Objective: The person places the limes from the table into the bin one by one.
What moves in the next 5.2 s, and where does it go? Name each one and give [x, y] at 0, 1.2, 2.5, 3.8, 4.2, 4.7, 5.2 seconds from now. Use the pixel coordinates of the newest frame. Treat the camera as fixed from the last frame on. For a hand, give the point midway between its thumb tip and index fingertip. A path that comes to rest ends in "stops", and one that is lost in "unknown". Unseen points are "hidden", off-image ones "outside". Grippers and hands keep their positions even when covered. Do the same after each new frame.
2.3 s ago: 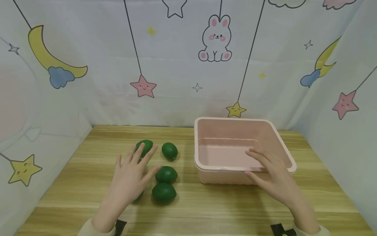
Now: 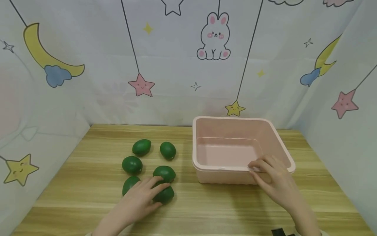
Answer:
green lime: [163, 193] [166, 194] [175, 165] [210, 135] [219, 138] [222, 143] [222, 148]
left hand: [164, 193] [165, 192] [172, 165] [207, 136] [216, 138] [219, 143] [218, 147]

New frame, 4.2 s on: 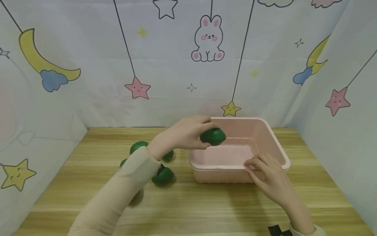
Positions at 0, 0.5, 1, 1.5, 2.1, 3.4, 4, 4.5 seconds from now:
green lime: [213, 136] [217, 142] [217, 146] [224, 155] [224, 155] [224, 155] [224, 155] hidden
left hand: [211, 137] [215, 142] [214, 147] [217, 146] [218, 147] [202, 153] [185, 157] [175, 162]

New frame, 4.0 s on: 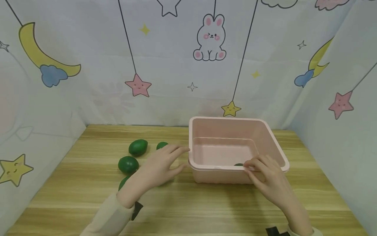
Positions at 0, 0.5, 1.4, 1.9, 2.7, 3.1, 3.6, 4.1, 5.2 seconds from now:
green lime: [163, 176] [163, 176] [163, 176] [161, 174] [161, 174] [161, 173] [162, 166] [166, 154] [183, 138]
left hand: [185, 156] [175, 161] [167, 170] [163, 173] [163, 172] [162, 171] [163, 165] [167, 153] [184, 138]

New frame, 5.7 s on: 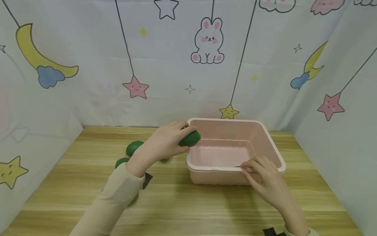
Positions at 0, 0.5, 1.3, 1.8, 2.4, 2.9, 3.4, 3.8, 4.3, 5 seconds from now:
green lime: [189, 138] [203, 141] [209, 148] [204, 161] hidden hidden hidden hidden hidden hidden
left hand: [190, 139] [203, 143] [209, 149] [208, 149] [209, 151] [204, 153] [193, 155] [185, 159] [173, 163] [149, 173]

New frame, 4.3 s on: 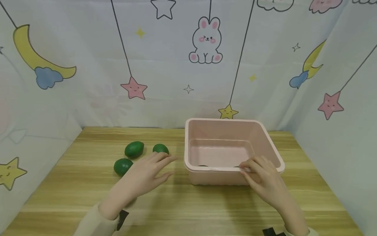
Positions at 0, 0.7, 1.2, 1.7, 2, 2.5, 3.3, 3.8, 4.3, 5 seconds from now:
green lime: [123, 187] [123, 187] [123, 187] [125, 191] [126, 192] [125, 192] [130, 190] [134, 182] [140, 171] [150, 161]
left hand: [172, 164] [148, 175] [137, 182] [132, 192] [131, 191] [131, 192] [134, 191] [139, 182] [145, 172] [154, 160]

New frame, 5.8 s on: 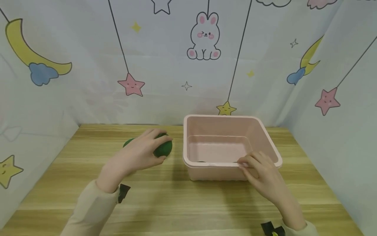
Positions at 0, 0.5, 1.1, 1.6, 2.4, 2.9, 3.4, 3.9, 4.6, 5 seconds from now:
green lime: [163, 145] [170, 136] [183, 136] [193, 140] [231, 157] stops
left hand: [166, 147] [176, 139] [190, 139] [199, 142] [200, 144] [194, 144] [188, 145] [178, 144] [166, 147] [163, 148]

